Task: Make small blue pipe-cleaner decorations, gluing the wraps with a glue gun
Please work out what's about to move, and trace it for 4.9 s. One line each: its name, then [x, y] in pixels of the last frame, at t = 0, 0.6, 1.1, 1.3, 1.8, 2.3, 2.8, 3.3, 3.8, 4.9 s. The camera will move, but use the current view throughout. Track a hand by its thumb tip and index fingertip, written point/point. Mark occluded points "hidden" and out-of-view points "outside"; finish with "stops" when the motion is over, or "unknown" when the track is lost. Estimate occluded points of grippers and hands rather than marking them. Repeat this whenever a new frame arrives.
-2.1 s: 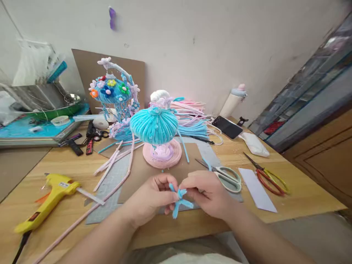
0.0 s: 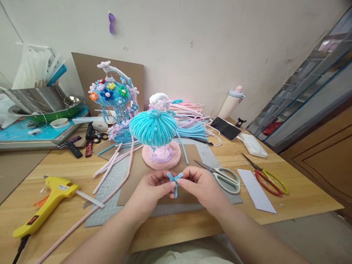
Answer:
small blue pipe-cleaner decoration: [175, 181] [174, 182] [174, 184] [174, 183] [174, 180] [169, 178] [169, 180] [177, 199] [174, 187] [173, 184]
left hand: [178, 183]/[177, 178] [180, 183]/[169, 177] [179, 184]/[169, 180] [180, 185]/[168, 180] [174, 182]/[177, 181] [173, 175]/[169, 175] [170, 174]/[169, 177] [181, 193]/[176, 195] [179, 182]/[174, 186] [176, 180]/[172, 179]
right hand: [176, 180]/[182, 184] [176, 183]/[173, 182] [176, 183]/[177, 186] [175, 182]/[178, 185] [180, 180]/[180, 183] [176, 185]/[172, 189] [173, 184]/[176, 186] [182, 196]/[186, 196] [182, 187]/[179, 190] [179, 186]/[175, 189]

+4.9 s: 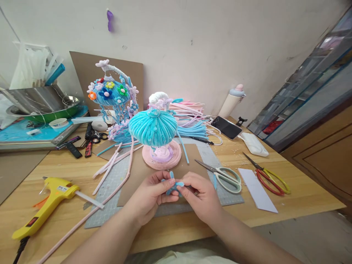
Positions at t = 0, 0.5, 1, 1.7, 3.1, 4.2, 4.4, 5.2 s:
small blue pipe-cleaner decoration: [173, 184] [174, 181] [170, 179] [172, 179] [180, 204] [172, 179] [174, 179] [167, 176]
left hand: [177, 181]/[173, 179] [180, 182]/[173, 181] [172, 181]/[172, 179] [176, 181]/[170, 178] [186, 201]/[181, 200] [171, 174]/[169, 176] [174, 179]/[172, 178] [175, 177]/[167, 177]
right hand: [179, 186]/[176, 190] [179, 181]/[180, 189] [179, 187]/[178, 194] [179, 186]/[176, 190] [187, 206]/[192, 204] [178, 187]/[173, 180] [180, 183]/[177, 185] [180, 187]/[177, 193]

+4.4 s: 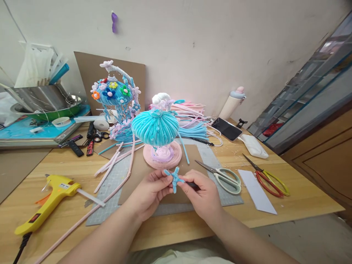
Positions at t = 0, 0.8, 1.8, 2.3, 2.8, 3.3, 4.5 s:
small blue pipe-cleaner decoration: [175, 178] [168, 175] [172, 181] [171, 177] [169, 176] [169, 178] [176, 198]
left hand: [175, 178]/[173, 177] [176, 177]/[168, 177] [177, 180]/[171, 180] [177, 177]/[171, 176] [173, 173]/[167, 174] [171, 173]/[167, 175] [183, 191]/[174, 192]
right hand: [180, 182]/[178, 184] [180, 186]/[178, 192] [180, 184]/[177, 188] [183, 183]/[181, 186] [178, 185]/[174, 187] [175, 182]/[175, 185] [182, 198]/[182, 199]

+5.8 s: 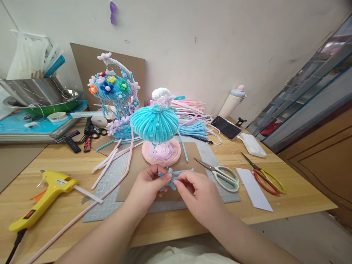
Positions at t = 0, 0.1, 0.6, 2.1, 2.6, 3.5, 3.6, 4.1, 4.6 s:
right hand: [178, 182]/[179, 186] [177, 180]/[180, 185] [173, 181]/[172, 189] [173, 174]/[175, 179] [173, 176]/[173, 175] [174, 172]/[174, 174] [173, 174]/[173, 179] [169, 179]/[174, 185] [176, 169]/[177, 179]

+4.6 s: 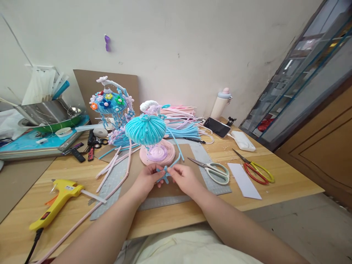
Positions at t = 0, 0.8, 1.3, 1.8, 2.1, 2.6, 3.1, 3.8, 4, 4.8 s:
small blue pipe-cleaner decoration: [166, 175] [165, 170] [163, 171] [167, 192] [168, 193] [168, 183] [165, 176] stops
left hand: [168, 171]/[163, 172] [167, 168]/[163, 170] [164, 165]/[161, 167] [170, 186]/[167, 186] [173, 188]/[167, 189] [173, 184]/[169, 182] [166, 173]/[165, 174] [169, 177]/[164, 172] [168, 174]/[166, 171] [169, 172]/[164, 172]
right hand: [169, 168]/[171, 177] [171, 174]/[171, 177] [168, 171]/[171, 175] [174, 193]/[177, 192] [170, 196]/[176, 192] [175, 183]/[176, 185] [173, 177]/[170, 177] [171, 174]/[170, 176] [170, 173]/[170, 176] [173, 180]/[171, 184]

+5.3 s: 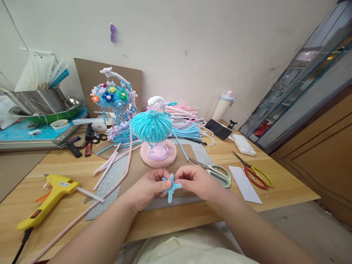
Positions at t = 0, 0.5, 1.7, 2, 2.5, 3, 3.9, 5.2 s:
small blue pipe-cleaner decoration: [172, 186] [168, 173] [166, 170] [166, 174] [169, 181] [166, 174] [166, 174] [169, 173]
left hand: [175, 181]/[170, 184] [171, 170]/[165, 171] [172, 171]/[164, 168] [170, 171]/[166, 171] [176, 181]/[170, 182] [169, 169]/[165, 171] [171, 171]/[167, 170] [172, 175]/[171, 173]
right hand: [174, 182]/[175, 185] [170, 181]/[172, 184] [177, 176]/[176, 179] [170, 179]/[169, 184] [176, 182]/[177, 186] [175, 183]/[171, 188] [174, 181]/[172, 186] [177, 177]/[178, 182]

